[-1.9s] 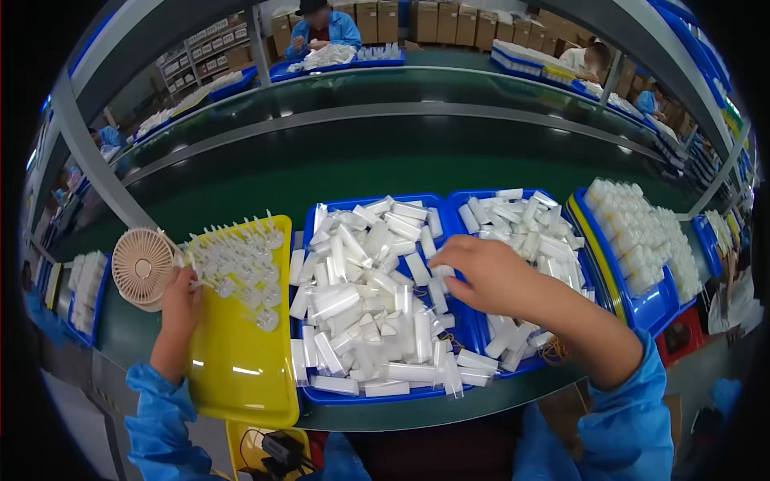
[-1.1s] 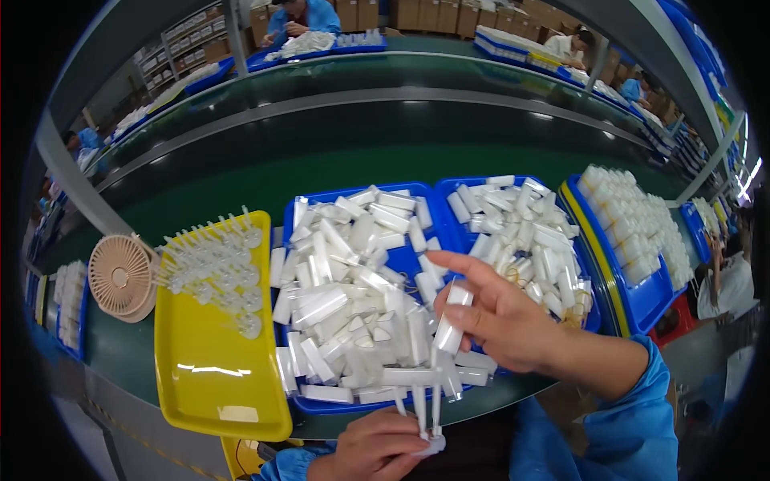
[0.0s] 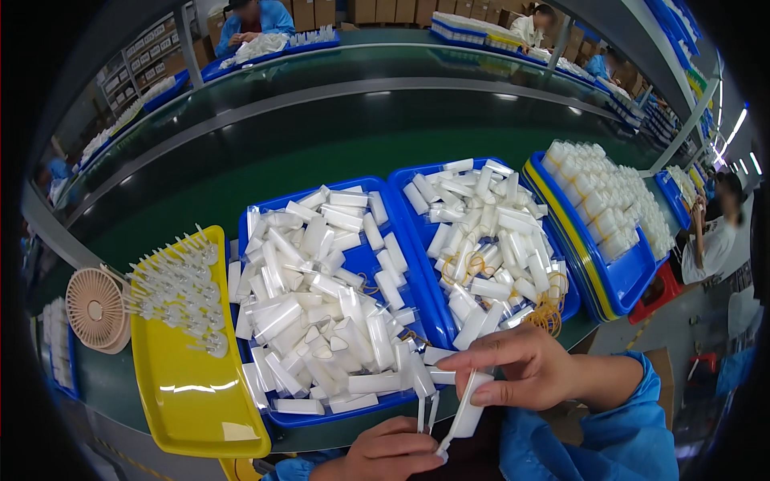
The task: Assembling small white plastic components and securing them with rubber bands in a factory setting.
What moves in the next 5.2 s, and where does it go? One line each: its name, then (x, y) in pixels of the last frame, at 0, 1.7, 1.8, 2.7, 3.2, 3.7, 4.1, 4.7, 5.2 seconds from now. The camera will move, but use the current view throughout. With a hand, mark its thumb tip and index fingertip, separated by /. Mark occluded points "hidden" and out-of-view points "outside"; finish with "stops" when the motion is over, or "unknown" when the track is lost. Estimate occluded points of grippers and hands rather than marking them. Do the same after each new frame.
white pronged plastic base: (436, 445) (403, 428) (405, 429) (422, 440) (399, 452) (368, 443) (388, 437) (406, 426) (413, 430)
white wedge-shaped plastic tube: (470, 404) (419, 397) (420, 397) (439, 431) (420, 436) (384, 409) (406, 395) (423, 397) (431, 405)
white wedge-shaped plastic tube: hidden (401, 308) (404, 316) (449, 389) (410, 424) (374, 407) (399, 398) (417, 398) (420, 405)
white wedge-shaped plastic tube: hidden hidden hidden hidden hidden (342, 277) (376, 293) (410, 342) (418, 396)
left hand: (424, 457)/(434, 461) (409, 435)/(408, 435) (411, 435)/(411, 436) (413, 452)/(426, 456) (401, 445)/(387, 437) (387, 445)/(367, 440) (397, 441)/(386, 440) (414, 438)/(415, 437) (404, 441)/(411, 453)
right hand: (470, 399)/(443, 364) (395, 283)/(379, 278) (399, 286)/(379, 281) (440, 369)/(414, 356) (414, 413)/(390, 398) (345, 288)/(336, 261) (379, 286)/(367, 274) (400, 316)/(373, 306) (413, 379)/(381, 356)

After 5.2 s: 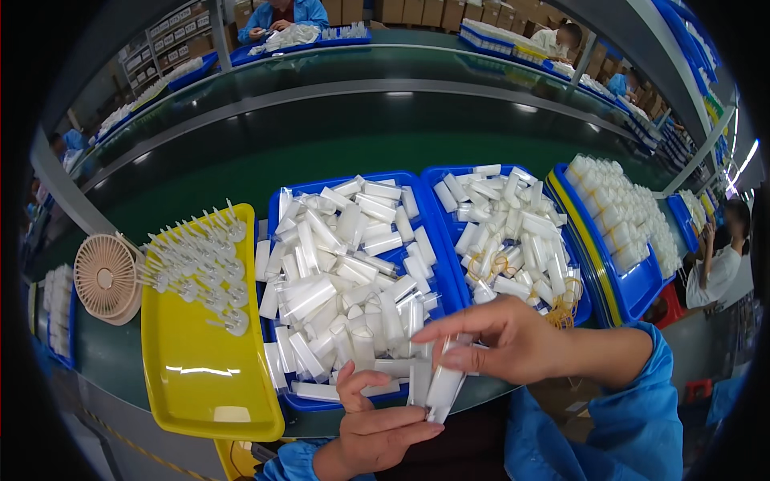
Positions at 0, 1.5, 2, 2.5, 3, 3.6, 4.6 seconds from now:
white pronged plastic base: (431, 418) (441, 422) (445, 425) (466, 449) (440, 449) (431, 432) (437, 421)
white wedge-shaped plastic tube: (450, 394) (455, 392) (466, 400) hidden hidden hidden hidden
white wedge-shaped plastic tube: (448, 379) (419, 387) (430, 387) hidden hidden hidden hidden
white wedge-shaped plastic tube: hidden (447, 335) (464, 366) (474, 416) hidden hidden hidden
yellow rubber band: hidden hidden hidden hidden hidden (496, 264) (473, 408)
left hand: (420, 430)/(427, 442) (449, 433)/(446, 425) (453, 437)/(451, 423) (463, 462)/(382, 392) outside/(479, 433) (467, 447)/(457, 424) (457, 426)/(406, 340)
right hand: (445, 362)/(414, 339) (435, 328)/(404, 281) (460, 366)/(424, 319) (472, 439)/(443, 407) (513, 381)/(503, 363) (499, 256)/(503, 253) (494, 459)/(444, 440)

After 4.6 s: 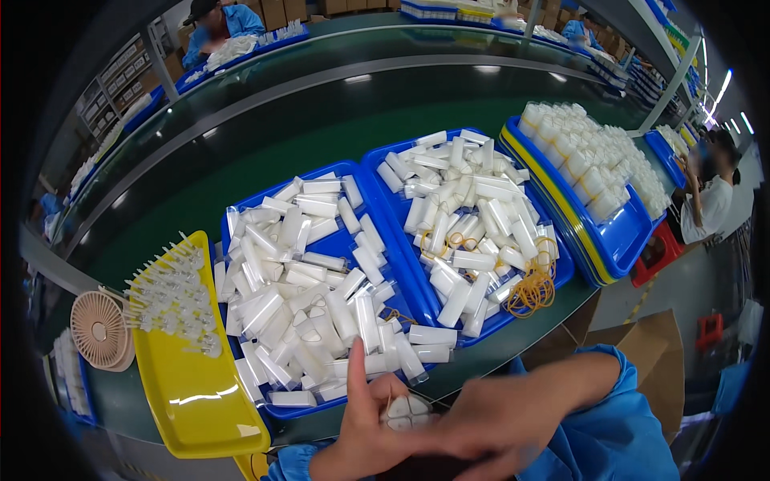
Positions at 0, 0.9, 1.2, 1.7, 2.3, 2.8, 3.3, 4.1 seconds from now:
white pronged plastic base: (407, 417) (518, 361) (545, 342) (630, 198) hidden hidden hidden hidden
yellow rubber band: (438, 403) (513, 343) (530, 326) hidden hidden hidden hidden hidden
white pronged plastic base: hidden hidden hidden hidden (157, 322) (160, 344) (352, 428) (413, 411)
white wedge-shaped plastic tube: hidden hidden hidden hidden hidden (308, 203) (384, 263) (425, 321)
left hand: (434, 419)/(357, 340) (446, 425)/(442, 387) (444, 431)/(459, 456) (245, 412)/(213, 394) (169, 346)/(165, 330) (168, 354)/(157, 347) (361, 436)/(341, 423) (413, 418)/(412, 414)
right hand: (463, 458)/(404, 441) (449, 446)/(449, 433) (545, 354)/(563, 325) (629, 190)/(639, 183) (620, 185)/(621, 162) (324, 218)/(311, 194) (365, 279)/(352, 223) (415, 304)/(385, 268)

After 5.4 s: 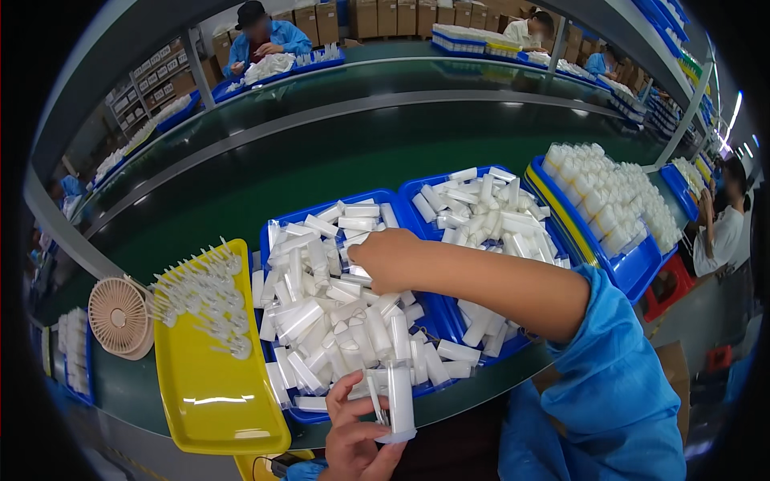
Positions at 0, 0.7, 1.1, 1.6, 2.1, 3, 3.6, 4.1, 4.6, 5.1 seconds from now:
white pronged plastic base: (395, 434) (437, 422) (438, 424) (435, 459) (400, 441) (429, 428) (440, 433) (433, 433) (420, 437) (423, 435)
white wedge-shaped plastic tube: (401, 398) (451, 395) (458, 399) (456, 436) (416, 403) (446, 397) (454, 414) hidden hidden hidden
white wedge-shaped plastic tube: (356, 251) (438, 338) (455, 358) (446, 425) (407, 402) (439, 397) (446, 417) hidden hidden hidden
white wedge-shaped plastic tube: hidden hidden hidden hidden (391, 288) (428, 338) (453, 372) (444, 398) (438, 407) (437, 395)
left hand: (406, 433)/(389, 429) (444, 432)/(442, 428) (442, 438)/(442, 435) (436, 453)/(418, 448) (423, 444)/(395, 433) (439, 438)/(434, 432) (446, 446)/(446, 440) (446, 439)/(415, 425) (422, 430)/(402, 406) (423, 434)/(421, 431)
right hand: (380, 282)/(358, 257) (431, 333)/(397, 291) (453, 356)/(416, 319) (448, 434)/(410, 400) (420, 283)/(395, 285) (424, 317)/(394, 303) (452, 366)/(415, 331) (448, 398)/(414, 366) (427, 383)/(389, 327) (421, 265)/(416, 251)

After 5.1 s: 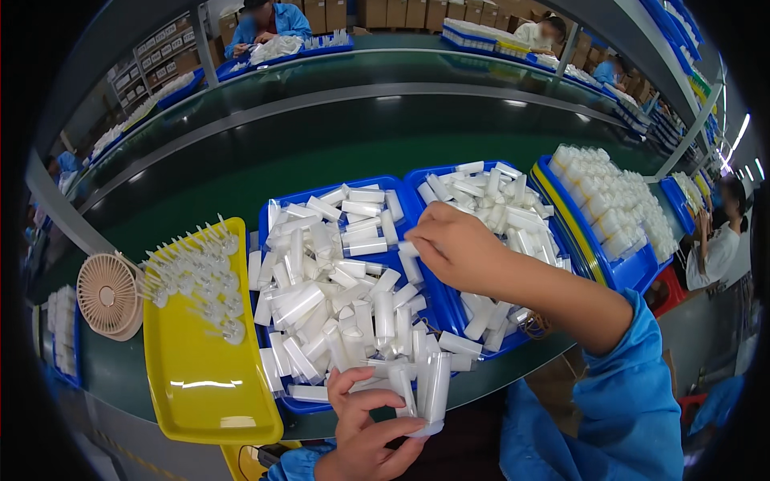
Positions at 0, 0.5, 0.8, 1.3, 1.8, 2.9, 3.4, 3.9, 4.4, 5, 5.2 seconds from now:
white pronged plastic base: (423, 428) (444, 420) (446, 420) (454, 434) (463, 432) (444, 437) (414, 408) (407, 406) (434, 433) (443, 413) (412, 411)
white wedge-shaped plastic tube: (437, 387) (466, 386) (467, 386) (478, 404) hidden hidden hidden hidden hidden hidden hidden
white wedge-shaped plastic tube: (411, 248) (456, 329) (467, 338) (488, 359) (487, 391) hidden hidden hidden hidden hidden hidden
yellow rubber band: hidden hidden hidden hidden hidden (532, 311) (471, 311) (444, 318) (481, 377) (470, 386) (439, 443)
left hand: (421, 427)/(420, 424) (444, 425)/(448, 420) (447, 422)/(450, 421) (452, 435)/(460, 441) (455, 434)/(439, 422) (477, 460)/(468, 442) (447, 403)/(430, 389) (438, 399)/(413, 384) (458, 436)/(443, 371) (449, 410)/(408, 340) (444, 428)/(385, 333)
right hand: (423, 254)/(418, 239) (451, 312)/(419, 290) (465, 334)/(433, 301) (482, 369)/(452, 337) (477, 402)/(451, 373) (532, 309)/(535, 304) (483, 306)/(484, 300) (462, 325)/(464, 318) (543, 318)/(510, 331) (510, 459)/(472, 442) outside

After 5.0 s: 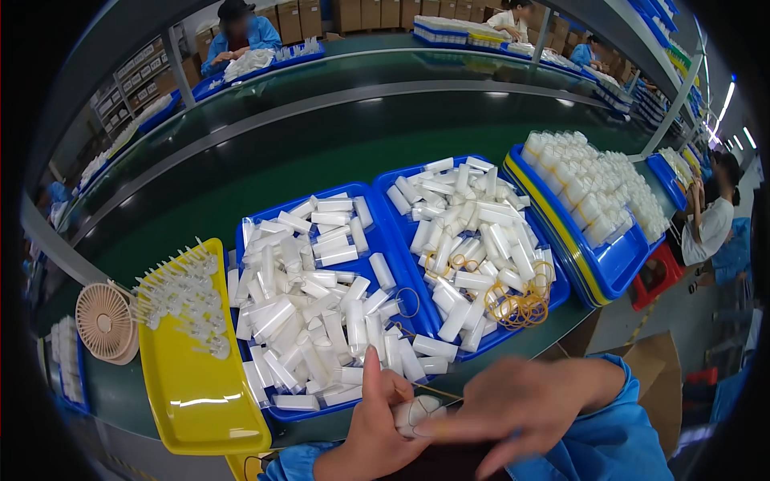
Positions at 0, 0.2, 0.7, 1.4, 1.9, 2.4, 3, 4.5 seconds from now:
white pronged plastic base: (417, 418) (389, 416) (421, 425) (669, 213) hidden hidden hidden hidden
yellow rubber band: (440, 392) (413, 448) (586, 325) (663, 208) hidden hidden hidden hidden
white pronged plastic base: hidden hidden hidden hidden hidden (146, 303) (275, 432) (430, 422)
white wedge-shaped plastic tube: hidden hidden hidden hidden hidden (416, 238) (425, 240) (465, 350)
left hand: (428, 414)/(373, 348) (422, 432)/(358, 341) (417, 420)/(383, 374) (329, 463)/(272, 455) (174, 375)/(169, 357) (152, 322)/(147, 307) (276, 441)/(253, 420) (426, 431)/(425, 426)
right hand: (481, 466)/(442, 448) outside (431, 449)/(412, 422) (663, 209)/(676, 197) (642, 212)/(640, 208) (554, 219)/(548, 197) (444, 236)/(427, 228) (466, 347)/(450, 329)

